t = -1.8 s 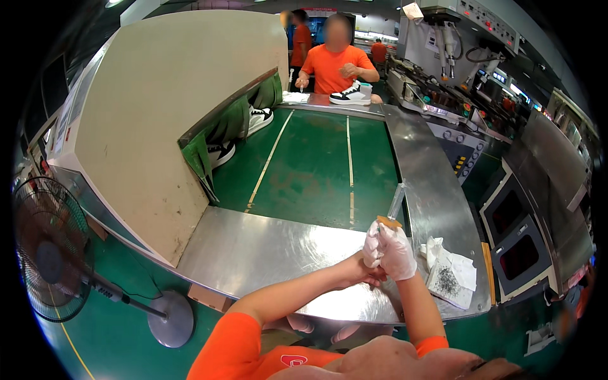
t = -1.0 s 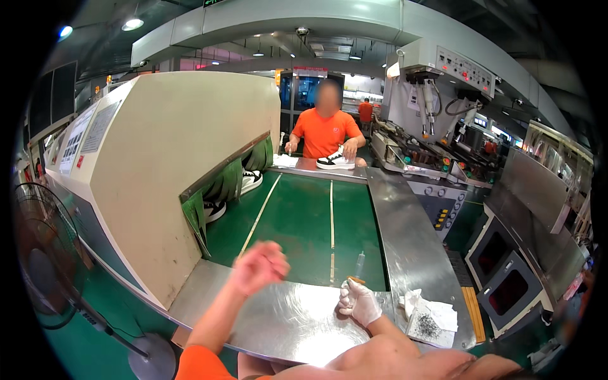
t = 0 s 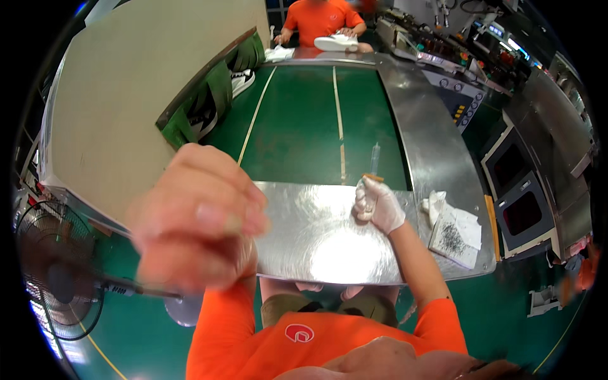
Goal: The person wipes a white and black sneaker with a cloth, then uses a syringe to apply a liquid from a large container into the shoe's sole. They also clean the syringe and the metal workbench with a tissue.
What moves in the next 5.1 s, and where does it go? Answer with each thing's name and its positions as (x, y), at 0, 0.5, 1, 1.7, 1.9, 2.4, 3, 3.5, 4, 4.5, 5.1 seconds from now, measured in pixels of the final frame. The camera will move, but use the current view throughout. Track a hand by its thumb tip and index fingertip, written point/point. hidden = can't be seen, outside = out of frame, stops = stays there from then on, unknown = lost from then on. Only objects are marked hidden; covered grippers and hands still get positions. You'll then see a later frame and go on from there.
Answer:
clear syringe with tan flange: (373, 177) (377, 178) (381, 180) (372, 187) (373, 191) (360, 197) (333, 227) (336, 230) stops
white glove: (381, 204) (384, 205) (386, 206) (381, 221) (381, 224) (374, 227) (393, 218) stops
left hand: (198, 287)/(256, 216) (406, 358)/(395, 315) outside/(520, 360) (360, 199)/(358, 187) (356, 200)/(357, 192) (346, 192)/(349, 191) (353, 226)/(353, 225) (355, 235)/(355, 232) stops
right hand: (373, 179)/(368, 193) (377, 180)/(372, 188) (375, 181)/(371, 190) (366, 188)/(360, 193) (364, 193)/(357, 196) (350, 201)/(344, 214) (366, 197)/(370, 213) (365, 203)/(376, 218) stops

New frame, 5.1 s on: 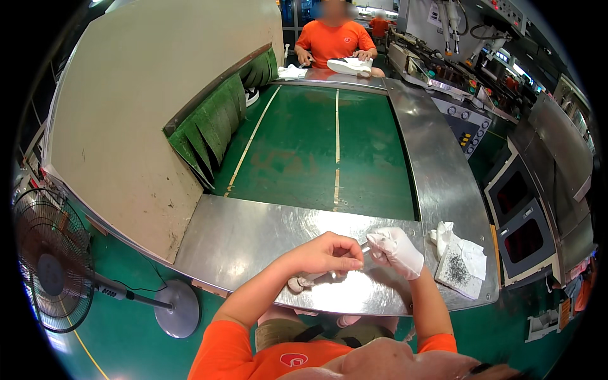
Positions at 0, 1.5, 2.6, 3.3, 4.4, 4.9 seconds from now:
left hand: (359, 267)/(359, 266) (358, 267)/(357, 267) (367, 263)/(367, 261) (363, 252)/(364, 253) (348, 243)/(358, 247) (354, 234)/(359, 241)
right hand: (368, 235)/(378, 249) (367, 238)/(375, 250) (375, 228)/(383, 240) (376, 230)/(372, 228) (367, 244)/(360, 227) (368, 235)/(362, 222)

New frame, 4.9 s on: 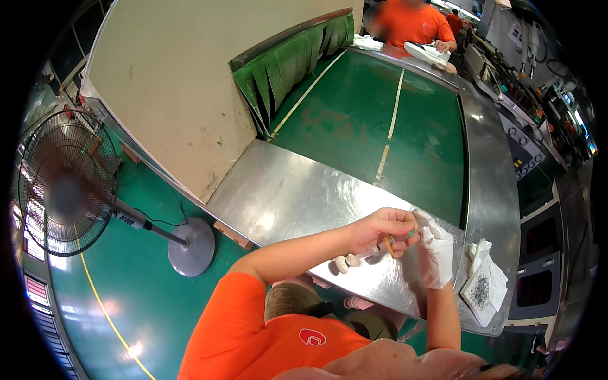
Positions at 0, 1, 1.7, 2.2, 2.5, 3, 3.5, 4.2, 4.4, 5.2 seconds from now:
clear syringe with tan flange: (388, 246) (404, 225) (394, 227) (442, 212) (457, 212) (476, 213) (415, 220) (406, 224) (407, 222) (403, 234)
green needle tip: (412, 234) hidden hidden (398, 193) (397, 196) (399, 202) (388, 177) (390, 186) (391, 184) hidden
white glove: (435, 253) (448, 249) (421, 257) (448, 249) (458, 251) (470, 253) (435, 253) (428, 254) (427, 253) (427, 260)
left hand: (408, 223)/(411, 232) (408, 239)/(409, 236) (408, 223)/(412, 218) (395, 188)/(398, 190) (394, 188)/(397, 190) (397, 195)/(400, 197) (383, 171)/(392, 170) (386, 176)/(392, 177) (387, 175)/(394, 178) (387, 179)/(395, 190)
right hand: (419, 227)/(415, 213) (442, 215)/(433, 224) (388, 245)/(395, 206) (431, 220)/(440, 202) (445, 217)/(456, 200) (466, 217)/(477, 200) (411, 230)/(415, 211) (401, 235)/(402, 218) (404, 232)/(409, 213) (398, 239)/(392, 227)

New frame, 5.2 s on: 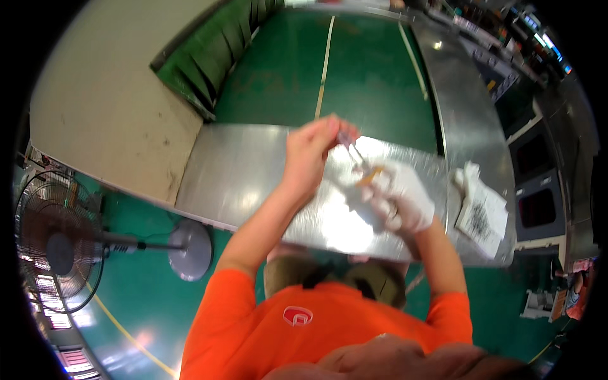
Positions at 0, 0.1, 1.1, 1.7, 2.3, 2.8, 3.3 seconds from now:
clear syringe with tan flange: (369, 175) (368, 165) (366, 172) (369, 176) (367, 163) (363, 184) (376, 164)
green needle tip: hidden hidden hidden hidden (359, 113) (360, 118) (384, 104)
white glove: (404, 197) (400, 188) (396, 193) (402, 198) (396, 197) (404, 226) (397, 216)
left hand: (334, 122)/(348, 131) (337, 118)/(350, 124) (338, 124)/(349, 131) (341, 120)/(360, 124) (354, 125)/(368, 125) (356, 136)/(372, 137) (342, 126)/(367, 121)
right hand: (365, 181)/(357, 170) (365, 176)/(364, 161) (362, 178)/(360, 151) (374, 175)/(356, 179) (361, 205)/(353, 150) (365, 269)/(358, 165) (363, 211)/(358, 165)

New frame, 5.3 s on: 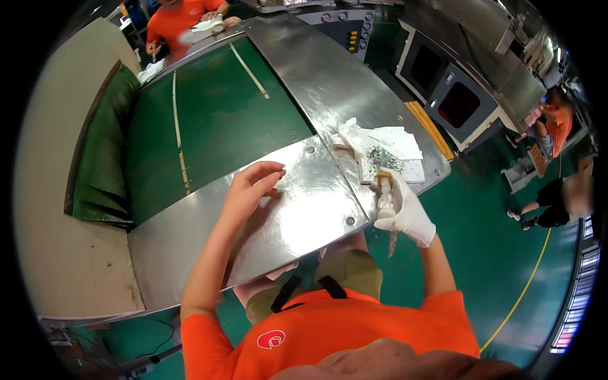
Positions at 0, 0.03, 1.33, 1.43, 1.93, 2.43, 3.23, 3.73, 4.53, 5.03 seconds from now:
clear syringe with tan flange: (384, 177) (381, 180) (429, 122) (412, 122) (387, 118) stops
green needle tip: (379, 152) (378, 154) (391, 143) (385, 144) (374, 149) hidden hidden hidden hidden hidden
white glove: (409, 211) (407, 217) (427, 164) (415, 160) (396, 154) (394, 155) (424, 171) (388, 199) (341, 207) (343, 172)
left hand: (279, 172)/(282, 166) (289, 167)/(291, 161) (340, 129)/(337, 125) (340, 150)/(339, 137) (348, 141)/(355, 122) (390, 117)/(391, 112) (382, 124)/(365, 90) (346, 187)/(348, 177) (315, 196)/(315, 193) (315, 179)/(312, 180)
right hand: (374, 224)/(378, 169) (375, 228)/(379, 172) (410, 128)/(407, 125) (397, 129)/(398, 129) (377, 130)/(380, 122) (376, 133)/(376, 118) (402, 143)/(402, 133) (367, 182)/(347, 173) (310, 195)/(313, 203) (314, 177)/(314, 164)

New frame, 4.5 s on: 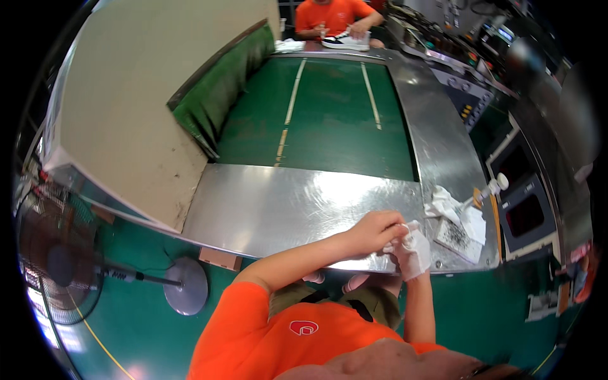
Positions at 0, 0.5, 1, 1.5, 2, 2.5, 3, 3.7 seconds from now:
white glove: (412, 251) (425, 225) (414, 231) (409, 222) (435, 195) (452, 206) (452, 206) (436, 203)
left hand: (403, 230)/(402, 228) (406, 218)/(401, 218) (405, 216)/(400, 202) (398, 183)/(396, 184) (412, 219)/(414, 187) (408, 318)/(416, 314) (410, 290)/(417, 286) (420, 199)/(420, 193)
right hand: (396, 228)/(392, 236) (406, 216)/(409, 206) (399, 233)/(401, 229) (410, 267)/(410, 267) (404, 322)/(404, 324) (371, 359)/(373, 351) (372, 354)/(379, 347) outside

